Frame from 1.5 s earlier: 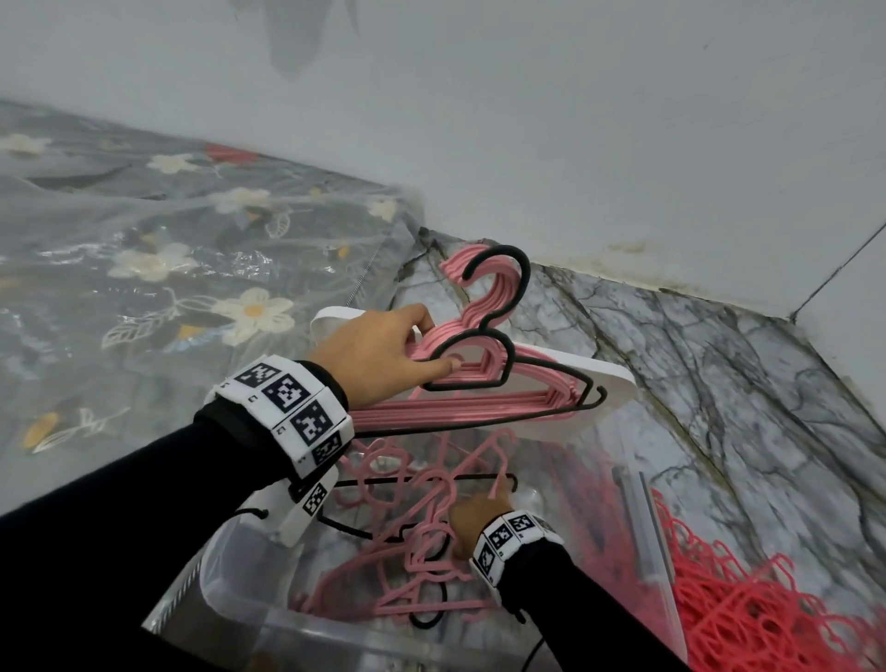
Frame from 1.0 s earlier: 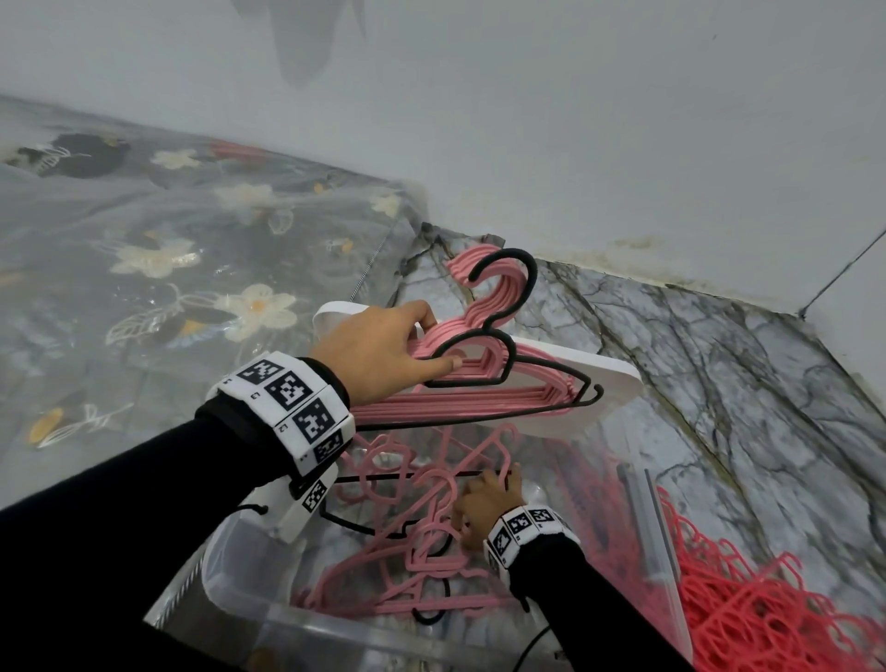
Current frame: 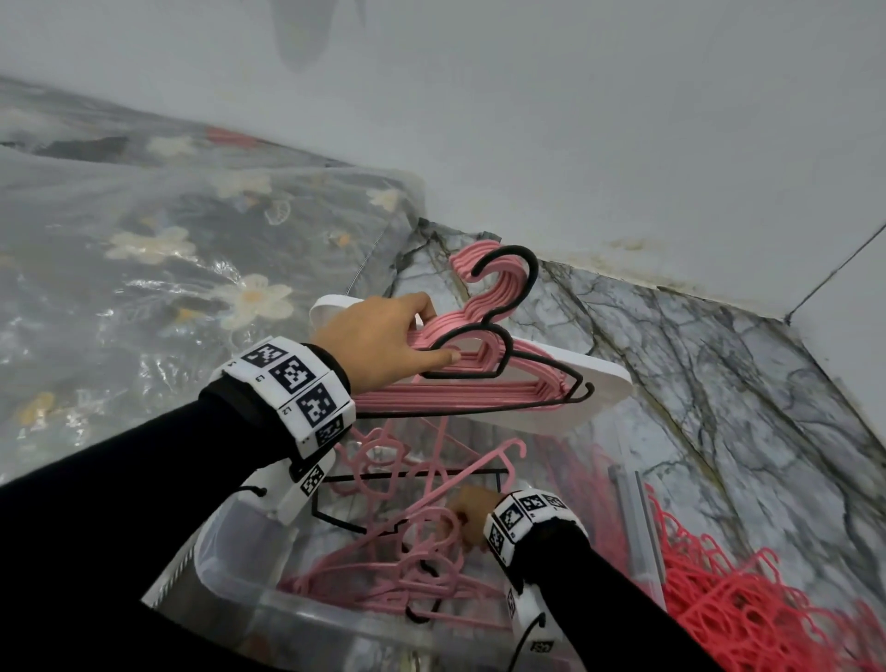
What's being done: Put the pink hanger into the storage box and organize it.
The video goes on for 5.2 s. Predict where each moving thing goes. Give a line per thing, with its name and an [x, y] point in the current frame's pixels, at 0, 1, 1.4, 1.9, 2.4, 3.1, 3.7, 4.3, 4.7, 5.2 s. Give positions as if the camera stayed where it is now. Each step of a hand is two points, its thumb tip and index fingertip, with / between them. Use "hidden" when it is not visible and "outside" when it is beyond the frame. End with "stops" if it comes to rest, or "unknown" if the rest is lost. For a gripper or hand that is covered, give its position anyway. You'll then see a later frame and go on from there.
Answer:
stack of pink and black hangers: [465, 363] [466, 364] [469, 365] [459, 363] [462, 368] [479, 355] [461, 339] [473, 348] [475, 354] [468, 343]
pink plastic hanger: [432, 538] [463, 401] [473, 374] [463, 360] [465, 365] [482, 355] [464, 336] hidden hidden hidden
pink plastic hanger: [401, 527] [401, 527] [401, 527] [401, 527] [419, 532] [410, 517] [454, 457] [513, 359] [501, 360] [481, 344]
left hand: [459, 350]/[426, 325] [462, 368]/[426, 334] [458, 381]/[429, 338] [454, 365]/[423, 330] [459, 367]/[425, 334] [475, 357]/[434, 331] [458, 338]/[420, 317] [470, 339]/[429, 326] [474, 359]/[436, 332] [461, 352]/[434, 315]
right hand: [460, 535]/[450, 533] [498, 379]/[493, 371] [503, 355]/[511, 342] [491, 479]/[481, 479] [486, 538]/[484, 528] [466, 468]/[465, 460] [510, 426]/[489, 427] [545, 346]/[550, 347] [522, 350]/[543, 348] [416, 466]/[395, 449]

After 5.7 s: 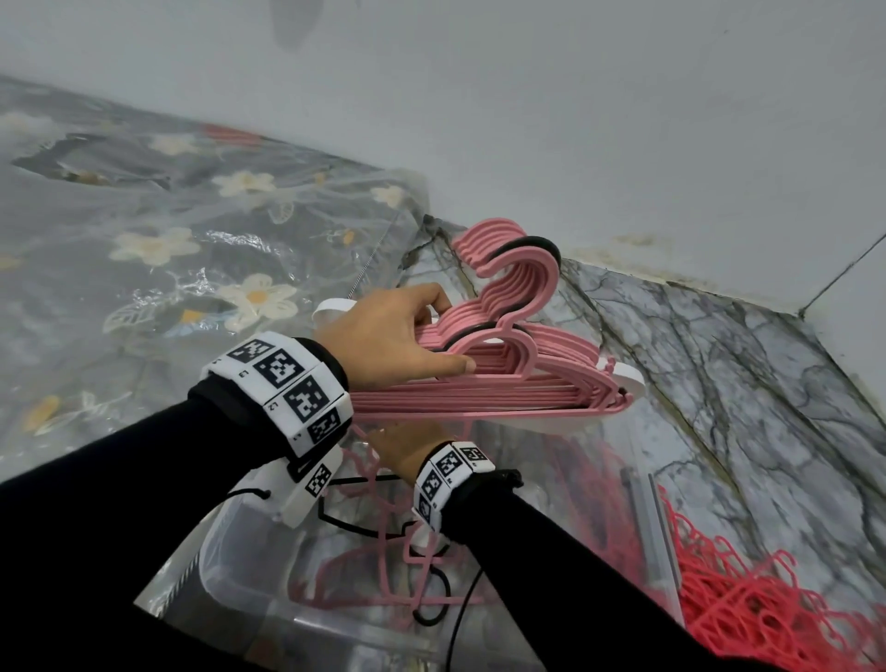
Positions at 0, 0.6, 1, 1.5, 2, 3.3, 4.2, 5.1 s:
stack of pink and black hangers: [485, 355] [479, 311] [485, 332] [487, 351] [492, 367] [494, 399] [465, 367] [490, 358]
pink plastic hanger: [496, 355] [490, 310] hidden hidden hidden hidden hidden hidden
pink plastic hanger: [401, 502] [459, 495] [557, 439] [561, 394] [543, 398] [543, 430] [507, 402] [527, 386]
left hand: [479, 361]/[445, 325] [470, 318]/[429, 285] [491, 351]/[447, 314] [498, 375]/[450, 331] [478, 381]/[453, 339] [473, 454]/[461, 356] [453, 380]/[422, 335] [489, 369]/[450, 335]
right hand: [370, 430]/[365, 413] [494, 452]/[486, 447] [547, 402]/[551, 400] [544, 364]/[550, 360] [542, 396]/[539, 324] [541, 399]/[535, 372] [517, 506]/[522, 499] [455, 519]/[446, 510]

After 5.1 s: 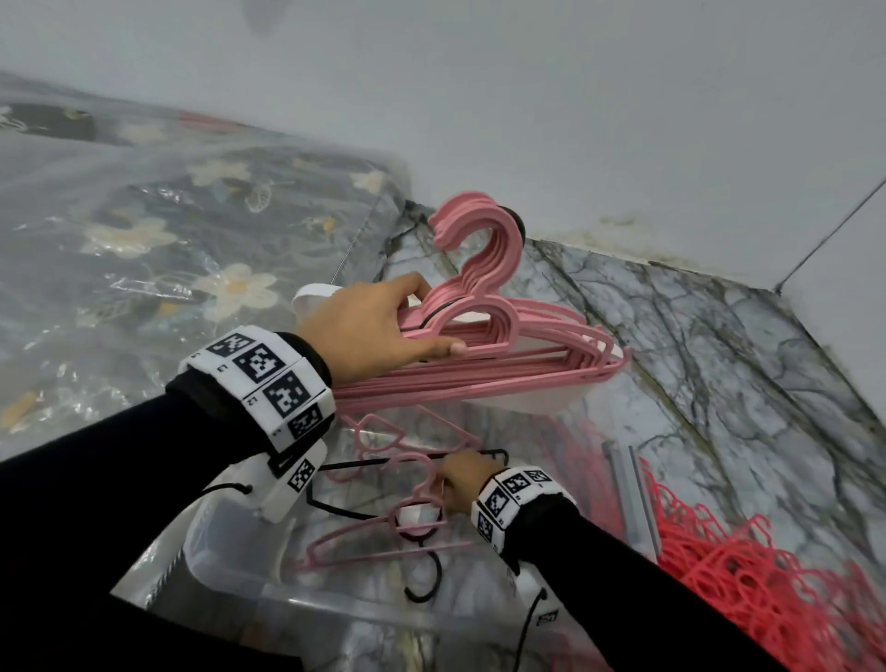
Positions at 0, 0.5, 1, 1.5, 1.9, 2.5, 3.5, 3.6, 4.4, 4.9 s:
stack of pink and black hangers: [468, 335] [457, 320] [474, 358] [486, 373] [486, 364] [428, 331] [469, 340] [465, 336] [438, 325] [455, 332]
pink plastic hanger: [471, 330] [457, 314] hidden hidden hidden hidden hidden hidden hidden hidden
pink plastic hanger: [418, 518] [459, 430] [499, 375] [511, 384] [497, 373] [426, 331] [464, 328] [460, 326] [433, 323] hidden
black plastic hanger: [410, 490] [410, 490] [410, 490] [410, 490] [410, 490] [410, 490] [413, 502] [415, 496] [462, 379] [466, 340]
left hand: [466, 345]/[428, 315] [456, 348]/[415, 300] [459, 400]/[437, 334] [476, 404]/[460, 348] [432, 356]/[446, 318] [400, 379]/[393, 290] [454, 379]/[432, 303] [453, 378]/[428, 298] [435, 377]/[403, 297] [396, 346]/[411, 301]
right hand: [442, 498]/[433, 491] [495, 406]/[484, 394] [520, 355]/[514, 343] [530, 376]/[521, 332] [547, 369]/[519, 345] [574, 455]/[580, 418] [454, 511]/[451, 508] [459, 504]/[455, 504] [508, 376]/[497, 364] [511, 337]/[525, 332]

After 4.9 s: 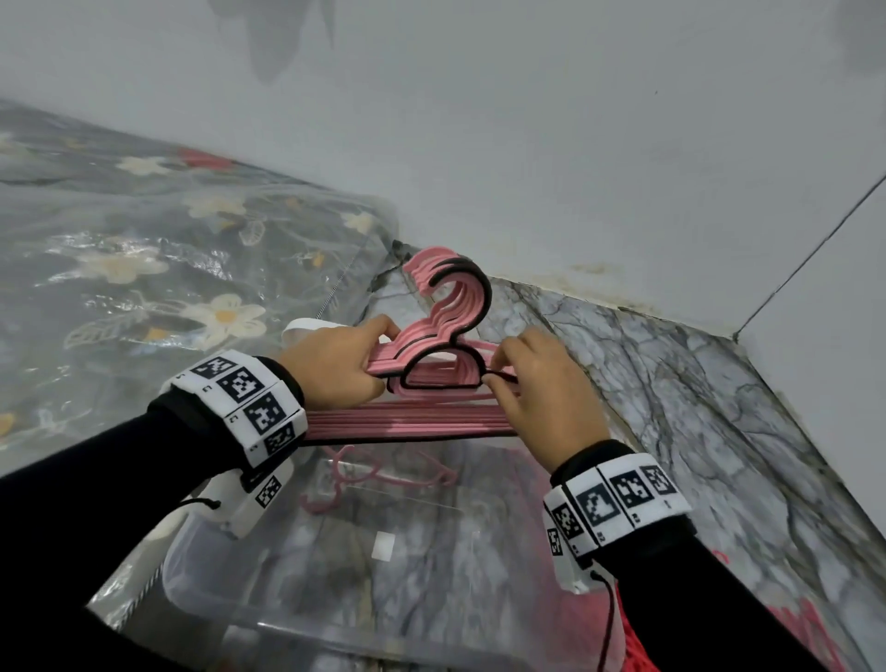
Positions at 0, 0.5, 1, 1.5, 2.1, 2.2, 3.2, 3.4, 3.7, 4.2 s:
stack of pink and black hangers: [435, 369] [423, 359] [440, 367] [446, 370] [447, 350] [446, 343] [455, 385] [454, 390] [458, 390] [465, 403]
black plastic hanger: [443, 377] [427, 368] [441, 372] [444, 371] [450, 361] [449, 354] [465, 397] [465, 401] [470, 405] [479, 414]
pink plastic hanger: [363, 467] [363, 467] [361, 460] [361, 474] [405, 476] [410, 488] [464, 401] [466, 405] [470, 412] [480, 422]
left hand: [380, 380]/[396, 338] [357, 365]/[386, 328] [375, 375]/[403, 335] [385, 373]/[408, 331] [392, 358]/[406, 317] [391, 352]/[403, 311] [437, 428]/[415, 354] [420, 423]/[416, 359] [422, 421]/[420, 359] [432, 426]/[440, 374]
right hand: [484, 375]/[497, 371] [438, 498]/[428, 491] [383, 497]/[370, 472] [386, 486]/[382, 474] [433, 497]/[425, 485] [449, 499]/[441, 490] [515, 387]/[499, 380] [510, 396]/[505, 389] [503, 422]/[514, 354] [523, 402]/[508, 381]

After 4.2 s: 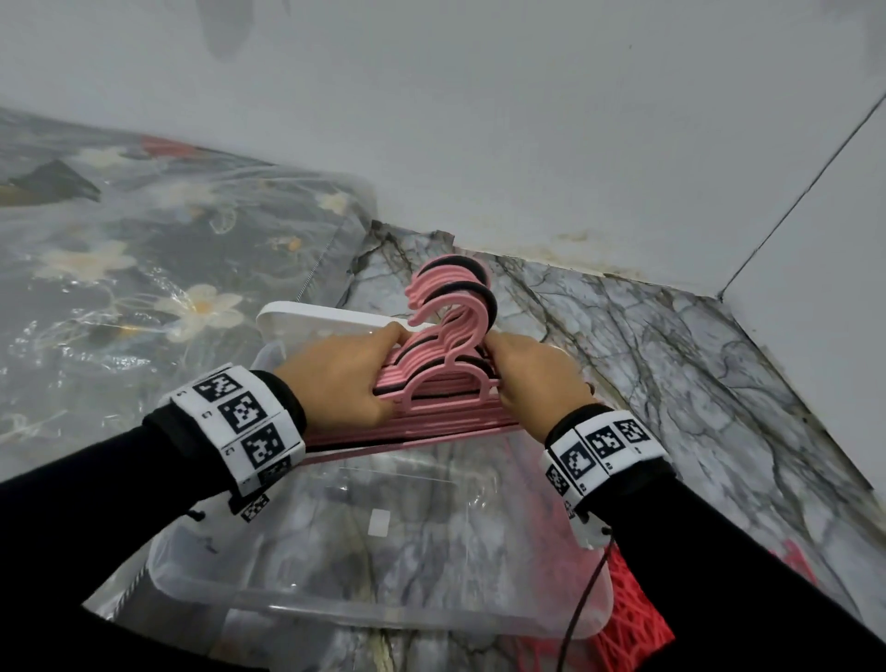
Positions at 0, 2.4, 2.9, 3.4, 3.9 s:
stack of pink and black hangers: [443, 374] [407, 500] [407, 495] [405, 496] [412, 496]
left hand: [410, 399]/[415, 347] [357, 464]/[360, 466] [345, 466]/[344, 458] [377, 471]/[393, 466] [375, 481]/[391, 460]
right hand: [502, 369]/[486, 350] [435, 513]/[435, 498] unknown

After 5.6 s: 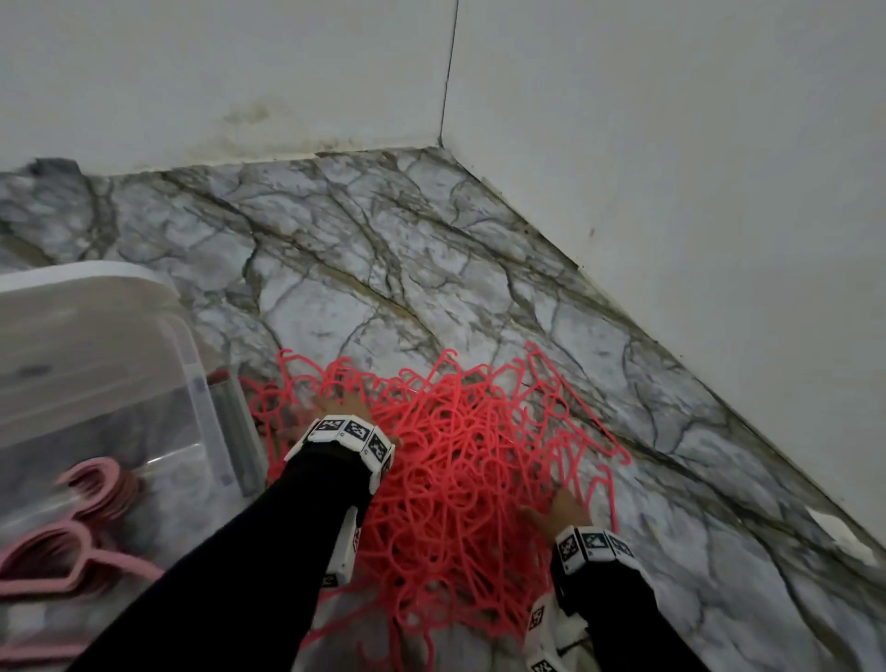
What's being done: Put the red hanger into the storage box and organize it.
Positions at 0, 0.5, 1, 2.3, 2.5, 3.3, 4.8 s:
tangled bunch of red hangers: [457, 478] [451, 475] [450, 470] [447, 448] [448, 441] [457, 423] outside
left hand: [386, 442]/[346, 437] [409, 473]/[344, 430] [393, 432]/[315, 404] [416, 439]/[351, 424] [427, 468]/[359, 442] [421, 451]/[359, 412] outside
right hand: [521, 507]/[551, 487] [532, 445]/[529, 437] [504, 456]/[545, 445] [446, 461]/[488, 476] [442, 464]/[491, 467] [439, 463]/[476, 466] outside

